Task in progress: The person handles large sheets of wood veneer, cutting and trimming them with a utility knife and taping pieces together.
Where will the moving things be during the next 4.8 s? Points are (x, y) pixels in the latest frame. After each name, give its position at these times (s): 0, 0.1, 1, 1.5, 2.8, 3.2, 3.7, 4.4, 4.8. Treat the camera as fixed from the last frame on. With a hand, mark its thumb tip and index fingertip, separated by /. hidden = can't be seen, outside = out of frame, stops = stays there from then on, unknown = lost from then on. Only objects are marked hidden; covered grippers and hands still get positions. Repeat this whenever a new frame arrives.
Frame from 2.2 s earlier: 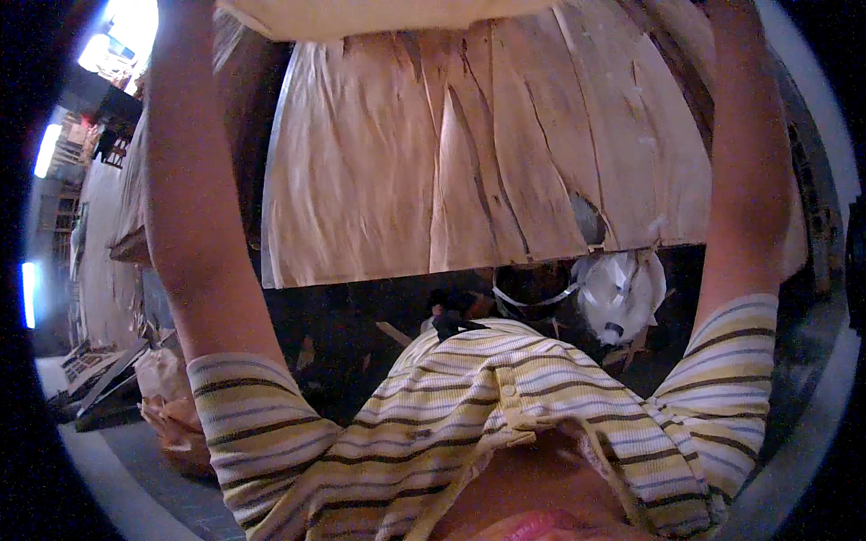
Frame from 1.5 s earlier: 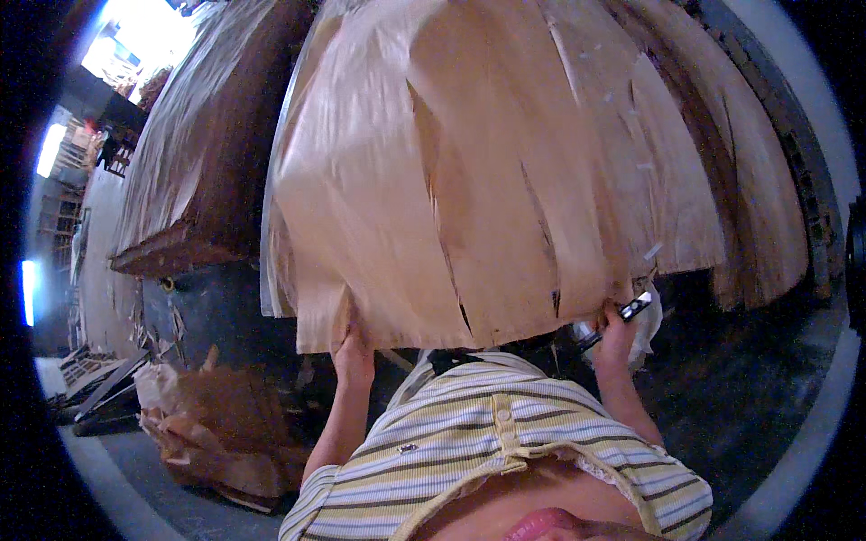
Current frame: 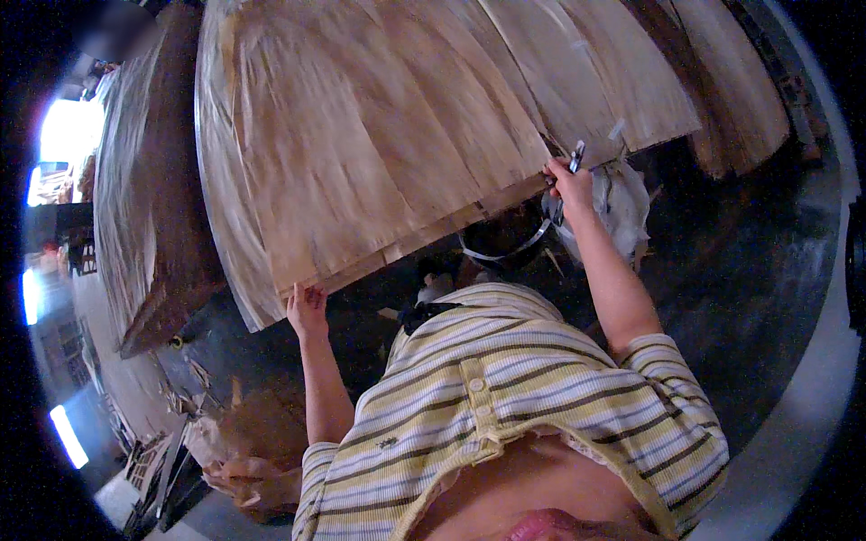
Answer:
orange-tan veneer sheet: (379, 115) (382, 117) (361, 116) (386, 102) (388, 131) (392, 131) (388, 112) (402, 127) (394, 127)
black utility knife: (572, 165) (574, 164) (521, 186) (592, 141) (612, 135) (582, 191) (544, 175) (594, 178) (599, 172)
left hand: (296, 281)/(302, 280) (297, 282)/(302, 283) (319, 282)/(319, 288) (317, 270)/(316, 272) (312, 285)/(319, 292) (315, 293)/(327, 292) (352, 247)/(347, 246) (323, 282)/(328, 287) (318, 286)/(326, 295)
right hand: (552, 160)/(554, 163) (555, 158)/(554, 163) (517, 176)/(523, 169) (576, 140)/(582, 146) (591, 121)/(595, 126) (585, 153)/(579, 167) (533, 150)/(537, 158) (578, 161)/(583, 170) (584, 163)/(588, 167)

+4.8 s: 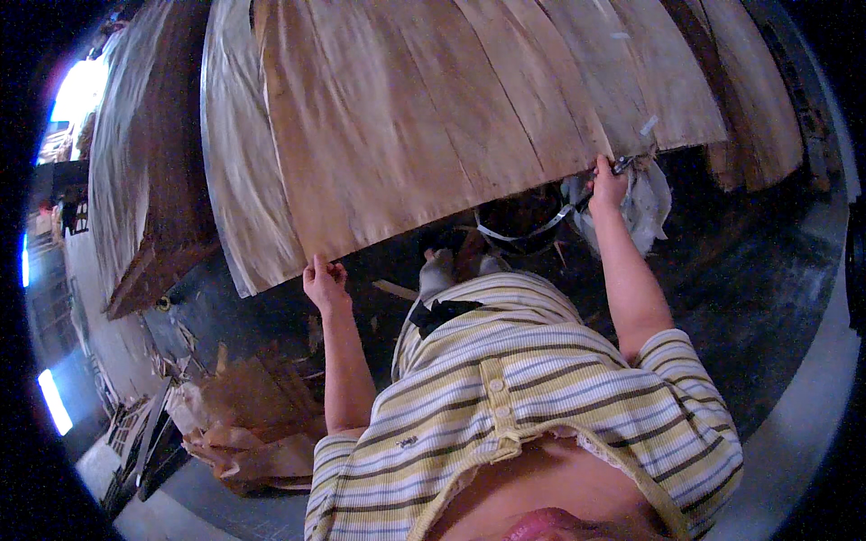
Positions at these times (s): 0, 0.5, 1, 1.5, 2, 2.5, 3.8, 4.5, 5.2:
orange-tan veneer sheet: (413, 95) (371, 46) stops
black utility knife: (613, 169) (570, 209) (525, 249) (545, 222) (566, 180) (528, 171) (575, 0) (445, 8) (503, 40)
white tape strip: (521, 235) (507, 233) (498, 253) (518, 221) (539, 206) (520, 223) (570, 36) (506, 31) (462, 33)
left hand: (313, 253)/(321, 262) (431, 241)/(432, 231) (469, 252)/(464, 249) (501, 247)/(502, 223) (518, 211)/(518, 211) (500, 206)/(486, 205) (445, 34)/(437, 16) (440, 36)/(431, 18) (421, 26)/(423, 17)
right hand: (599, 157)/(602, 162) (534, 237)/(532, 225) (516, 258)/(518, 252) (539, 225)/(540, 221) (553, 194)/(552, 186) (512, 186)/(509, 190) (554, 2)/(554, 2) (441, 22)/(458, 19) (473, 35)/(479, 41)

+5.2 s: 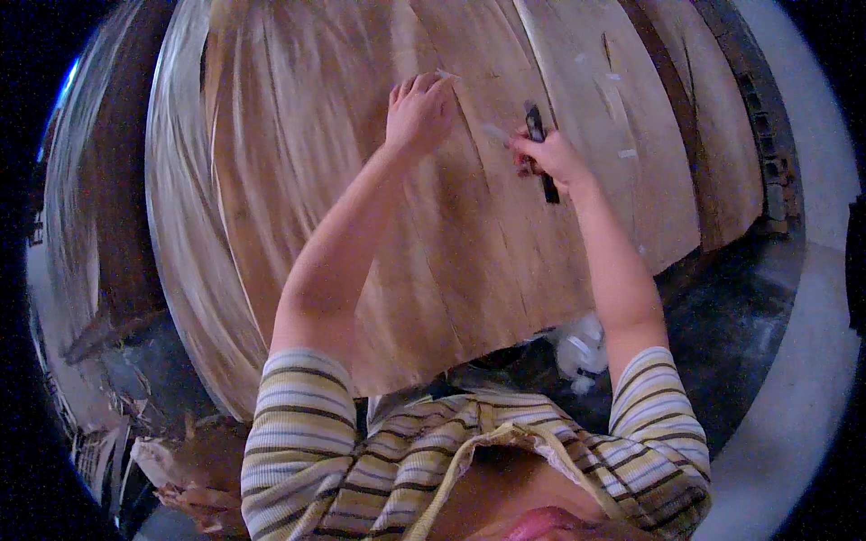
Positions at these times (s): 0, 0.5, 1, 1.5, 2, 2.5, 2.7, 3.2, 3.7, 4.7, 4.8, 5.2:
orange-tan veneer sheet: (372, 156) (372, 156) (372, 156) (372, 156) (372, 156) (372, 156) (372, 156) (372, 156) (372, 156) (437, 104) (446, 106) (427, 104)
black utility knife: (541, 151) (524, 160) (542, 227) (515, 223) (495, 224) (293, 254) (300, 261) (286, 371) (249, 347) (265, 162) (264, 161) (258, 97)
white tape strip: (497, 134) (507, 165) (518, 222) (501, 193) hidden hidden hidden hidden hidden hidden hidden hidden
left hand: (445, 109)/(448, 94) (486, 189)/(498, 159) (502, 249)/(514, 218) (443, 247)/(450, 224) (354, 335)/(342, 313) (216, 396)/(216, 388) (188, 358)/(187, 349) (235, 353)/(238, 334) (191, 261)/(203, 238) (247, 6)/(260, 8) (247, 20)/(258, 18) outside
right hand: (508, 137)/(511, 144) (514, 171)/(521, 172) (519, 223)/(523, 228) (511, 234)/(515, 223) (479, 239)/(491, 225) (291, 255)/(291, 237) (302, 263)/(298, 246) (282, 359)/(280, 345) (251, 354)/(257, 341) (254, 156)/(266, 162) (254, 155)/(266, 162) (248, 89)/(265, 95)

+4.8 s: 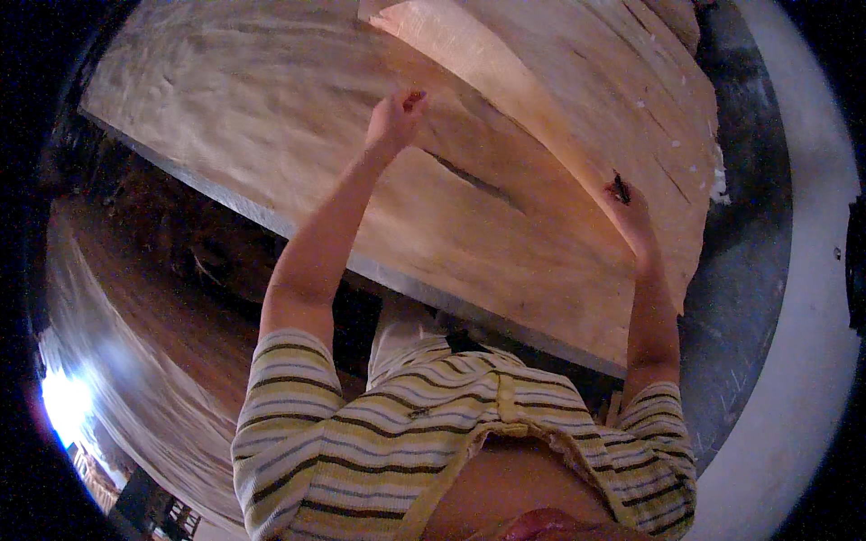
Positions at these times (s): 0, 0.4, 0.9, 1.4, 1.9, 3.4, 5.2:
orange-tan veneer sheet: (555, 88) (519, 94) (566, 138) stops
black utility knife: (620, 189) (564, 155) (471, 11) outside (482, 9) (507, 173) (679, 308)
left hand: (422, 101)/(418, 94) (331, 80)/(331, 76) (421, 2)/outside outside outside (474, 165)/(493, 133) (661, 301)/(672, 277)
right hand: (603, 193)/(606, 192) (547, 154)/(545, 152) (461, 4)/(463, 14) outside (489, 19)/(495, 25) (503, 189)/(504, 184) (685, 306)/(678, 295)

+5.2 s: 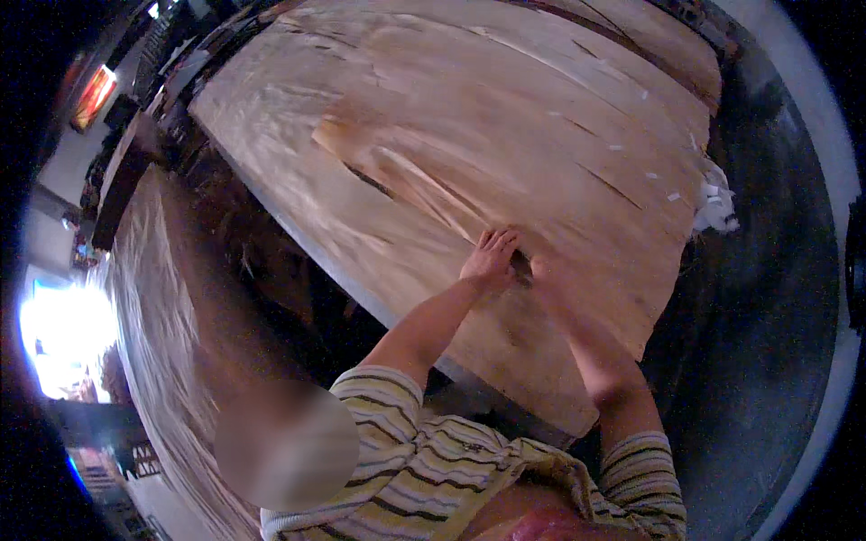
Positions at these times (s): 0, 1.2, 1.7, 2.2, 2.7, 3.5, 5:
orange-tan veneer sheet: (528, 176) (528, 176) (528, 176) (528, 176) (649, 210) (550, 427) outside
black utility knife: (521, 264) (607, 202) (614, 224) (620, 246) (662, 195) (544, 392) outside
narrow veneer strip: (433, 196) (503, 158) (502, 163) (517, 180) (507, 261) hidden hidden
left hand: (507, 261)/(513, 233) (515, 269)/(509, 254) (509, 275)/(502, 262) (585, 250)/(580, 248) (579, 339)/(562, 329) (561, 441)/(544, 437) outside
right hand: (521, 258)/(522, 251) (589, 208)/(591, 217) (600, 239)/(614, 206) (618, 260)/(610, 255) (667, 197)/(659, 203) (547, 405)/(536, 398) outside

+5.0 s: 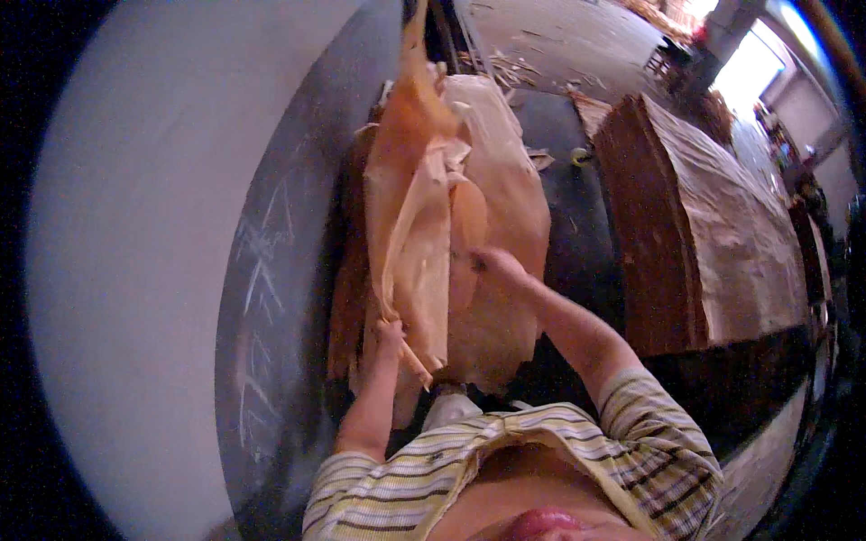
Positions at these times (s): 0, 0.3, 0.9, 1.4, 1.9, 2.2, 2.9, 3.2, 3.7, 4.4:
orange-tan veneer sheet: (419, 230) outside stops
black utility knife: (476, 261) (582, 420) outside outside hidden hidden hidden outside outside outside
large cracked veneer sheet with holes: (690, 511) (690, 511) (690, 511) (690, 511) outside outside outside outside outside outside
left hand: (406, 316)/(403, 312) (423, 250)/(412, 233) unknown
right hand: (487, 264)/(480, 253) (573, 427)/(577, 426) outside outside outside outside outside outside outside outside

